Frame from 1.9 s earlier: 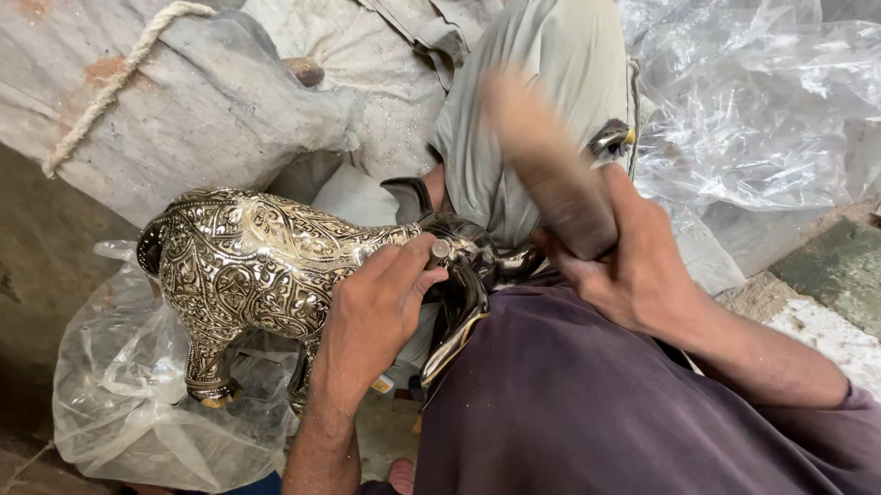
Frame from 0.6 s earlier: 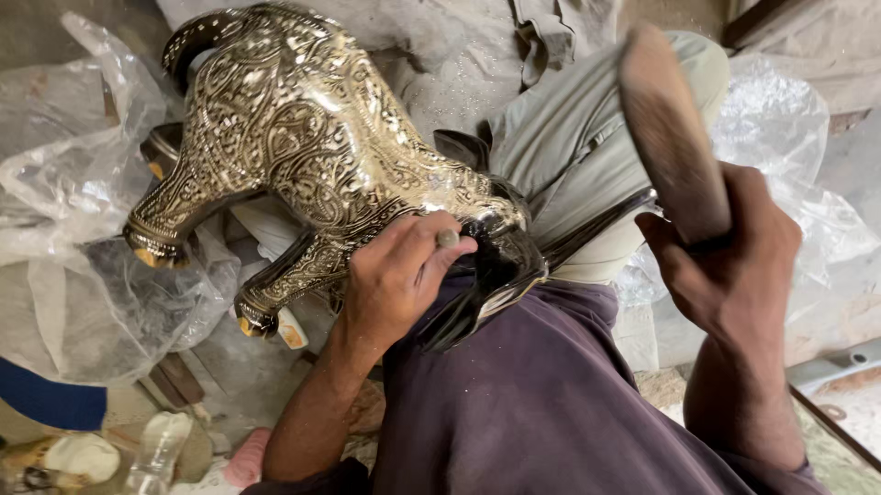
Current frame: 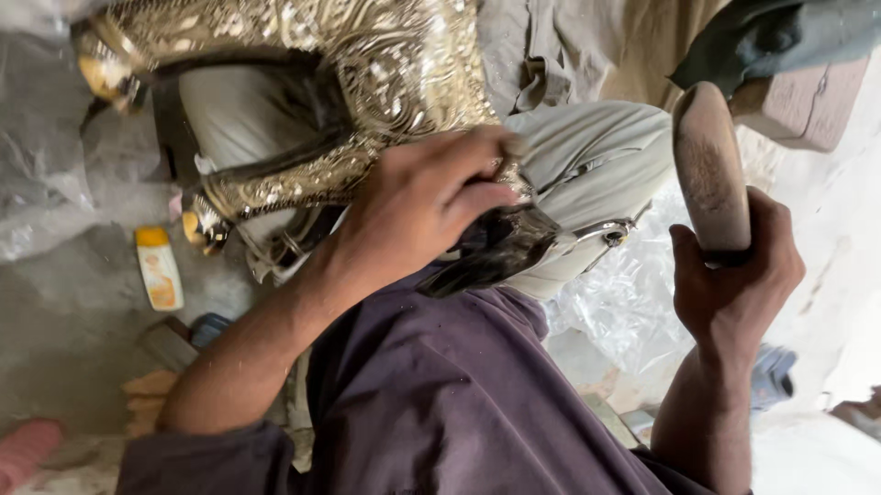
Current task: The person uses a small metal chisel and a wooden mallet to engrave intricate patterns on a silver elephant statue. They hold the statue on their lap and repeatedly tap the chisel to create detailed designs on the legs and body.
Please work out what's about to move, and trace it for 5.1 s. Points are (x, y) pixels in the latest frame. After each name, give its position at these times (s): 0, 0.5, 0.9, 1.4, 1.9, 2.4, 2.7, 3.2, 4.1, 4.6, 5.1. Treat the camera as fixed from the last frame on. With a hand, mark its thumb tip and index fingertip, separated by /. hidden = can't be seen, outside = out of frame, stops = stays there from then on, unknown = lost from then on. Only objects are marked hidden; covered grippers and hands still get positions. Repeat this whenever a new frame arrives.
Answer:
flat wooden mallet: (713, 186) (754, 179) (782, 176) (707, 185) (698, 133) (606, 156) (631, 184) (630, 162) (707, 127) (755, 135) (774, 122)
small metal chisel: (509, 147) (576, 194) (557, 207) (542, 218) (448, 221) (476, 228) (488, 231) (479, 217) (457, 184) (561, 203) (559, 206)
left hand: (515, 190)/(518, 145) (524, 183)/(566, 175) (506, 193)/(550, 188) (514, 210)/(528, 213) (476, 228)/(463, 205) (466, 222)/(480, 202) (477, 234)/(480, 212) (473, 232)/(487, 214) (475, 208)/(462, 181) (512, 187)/(544, 185) (512, 191)/(537, 187)
right hand: (682, 233)/(731, 202) (691, 212)/(737, 181) (687, 192)/(711, 168) (671, 157)/(706, 129) (697, 128)/(712, 102) (642, 107)/(650, 79) (616, 116)/(636, 79) (622, 104)/(655, 91) (707, 105)/(718, 85) (689, 117)/(718, 91) (680, 107)/(717, 70)

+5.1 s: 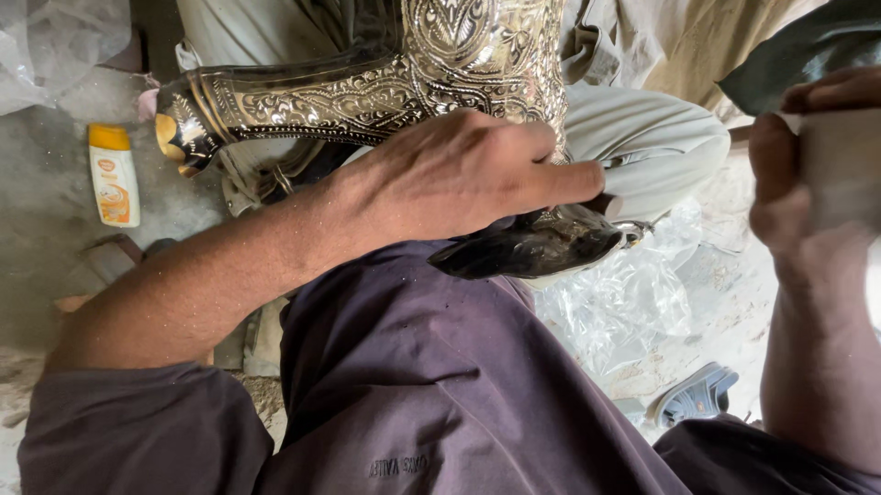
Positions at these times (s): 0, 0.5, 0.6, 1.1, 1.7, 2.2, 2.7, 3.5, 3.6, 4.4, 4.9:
flat wooden mallet: (840, 168) (831, 184) (754, 163) (746, 140) (724, 191) (652, 210) (819, 71) (723, 132) (742, 154) (704, 122) (587, 210)
small metal chisel: (603, 205) (595, 213) (592, 220) (563, 217) (477, 203) (500, 176) (524, 147) (529, 174) (526, 182) (424, 182) (468, 213)
left hand: (555, 177)/(584, 179) (550, 181)/(576, 183) (549, 183)/(577, 188) (537, 187)/(555, 185) (490, 181)/(483, 170) (498, 197)/(494, 179) (508, 147)/(517, 132) (495, 146)/(520, 151) (491, 144)/(517, 157) (461, 183)/(440, 162) (492, 191)/(473, 185)
right hand: (743, 132)/(798, 100) (746, 131)/(798, 98) (754, 122)/(794, 96) (761, 121)/(812, 93) (747, 161)/(832, 92) (710, 171)/(748, 132) (831, 121)/(839, 102) (726, 88)/(744, 54) (717, 89)/(737, 50) (662, 115)/(706, 44) (574, 134)/(623, 67)

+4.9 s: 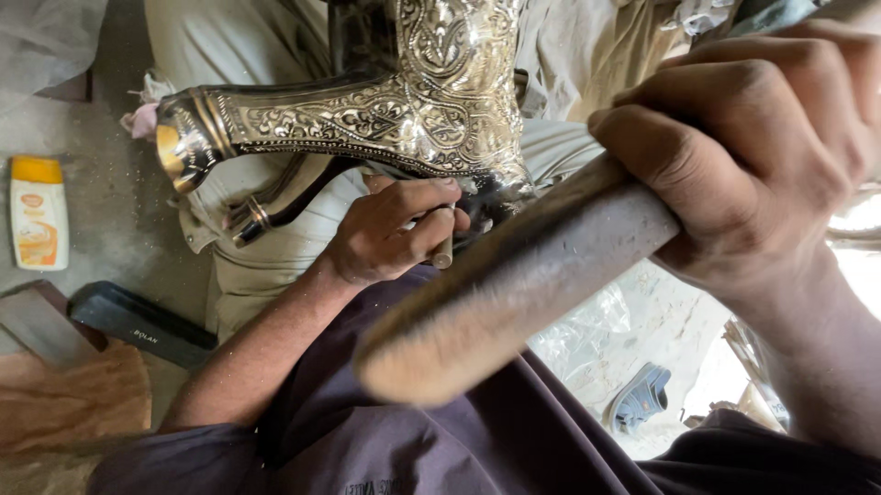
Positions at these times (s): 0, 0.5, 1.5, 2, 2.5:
flat wooden mallet: (578, 241) (583, 269) (573, 226) (582, 262) (564, 214)
small metal chisel: (443, 245) (437, 243) (434, 230) (428, 250) (432, 226)
left hand: (462, 220)/(448, 217) (454, 219)/(442, 218) (447, 225)/(433, 223) (443, 229)/(431, 225) (446, 221)/(429, 223)
right hand: (559, 170)/(599, 107) (573, 148)/(613, 113) (571, 164)/(595, 130) (577, 160)/(610, 131) (577, 144)/(616, 115)

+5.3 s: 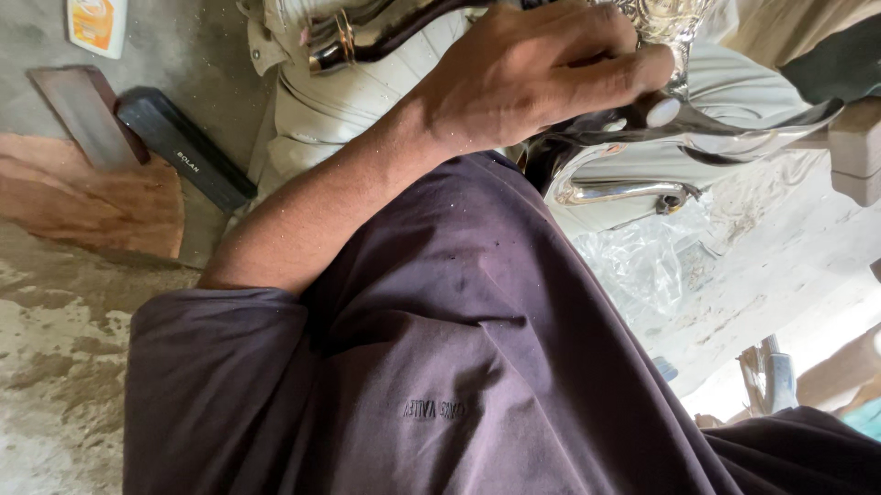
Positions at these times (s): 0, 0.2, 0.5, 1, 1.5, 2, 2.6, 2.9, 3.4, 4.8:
engraved silver elephant statue: (661, 28) (661, 28) (661, 28) (661, 28) (661, 28) (661, 28) (661, 28) (661, 28) outside outside
flat wooden mallet: hidden hidden hidden hidden (820, 57) (767, 241) (848, 74) (841, 150) (705, 234) outside
small metal chisel: (658, 110) (655, 94) (602, 90) (495, 83) (455, 140) (508, 199) (23, 53) outside hidden hidden
left hand: (604, 62)/(662, 71) (612, 69)/(666, 65) (603, 64)/(657, 66) (534, 94)/(531, 79) (508, 150)/(489, 115) (530, 200)/(533, 166) (150, 29)/outside outside unknown

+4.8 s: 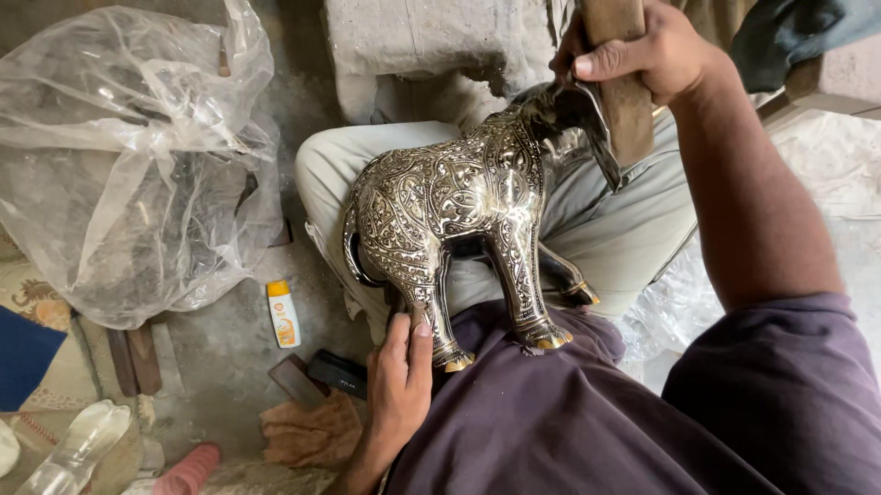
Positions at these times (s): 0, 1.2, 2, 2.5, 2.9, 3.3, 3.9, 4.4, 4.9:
engraved silver elephant statue: (475, 193) (478, 153) stops
flat wooden mallet: (619, 76) (685, 213) (644, 178) (636, 186) (619, 182) (627, 214) (627, 187) (621, 186) (631, 201)
small metal chisel: hidden (419, 151) (540, 163) (537, 158) (533, 162) (521, 159) (515, 171) (508, 169) (500, 178)
left hand: (424, 320)/(422, 325) (446, 180)/(428, 147) (518, 190)/(533, 155) (520, 186)/(530, 152) (517, 188)/(525, 155) (513, 191)/(524, 156) (506, 194)/(517, 163) (503, 194)/(511, 163) (498, 197)/(501, 167)
right hand: (580, 70)/(577, 51) (650, 258)/(680, 217) (638, 237)/(667, 182) (633, 239)/(649, 191) (647, 232)/(655, 183) (643, 233)/(652, 187) (654, 234)/(659, 184) (647, 227)/(652, 182) (641, 220)/(653, 168)

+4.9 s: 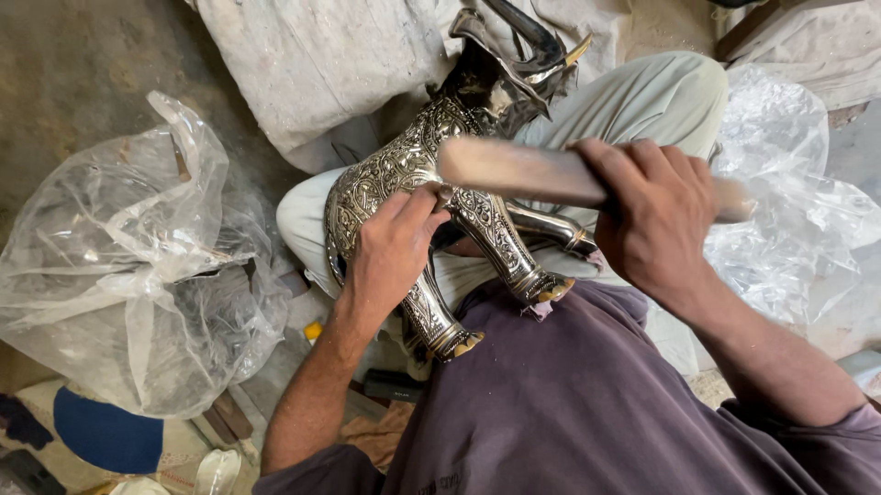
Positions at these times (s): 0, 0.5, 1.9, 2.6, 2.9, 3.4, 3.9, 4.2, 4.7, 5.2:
flat wooden mallet: (585, 179) (572, 177) (532, 160) (551, 157) (510, 131) (520, 142) (646, 132) (591, 131) (503, 155) (455, 105)
small metal chisel: (442, 197) (437, 194) (419, 199) (409, 203) (407, 191) (399, 197) (316, 262) (391, 204) (398, 206) (386, 197)
left hand: (448, 215)/(438, 186) (443, 215)/(435, 185) (429, 219)/(415, 188) (424, 215)/(406, 195) (422, 211)/(403, 193) (417, 209)/(396, 200) (356, 255)/(331, 232) (415, 219)/(391, 190) (420, 218)/(402, 207) (414, 213)/(390, 204)
right hand: (606, 194)/(596, 139) (600, 183)/(577, 140) (580, 159)/(551, 128) (573, 160)/(546, 126) (569, 159)/(538, 120) (553, 146)/(522, 108) (606, 209)/(638, 187) (576, 224)/(603, 178) (536, 162)/(520, 119) (537, 152)/(509, 108)

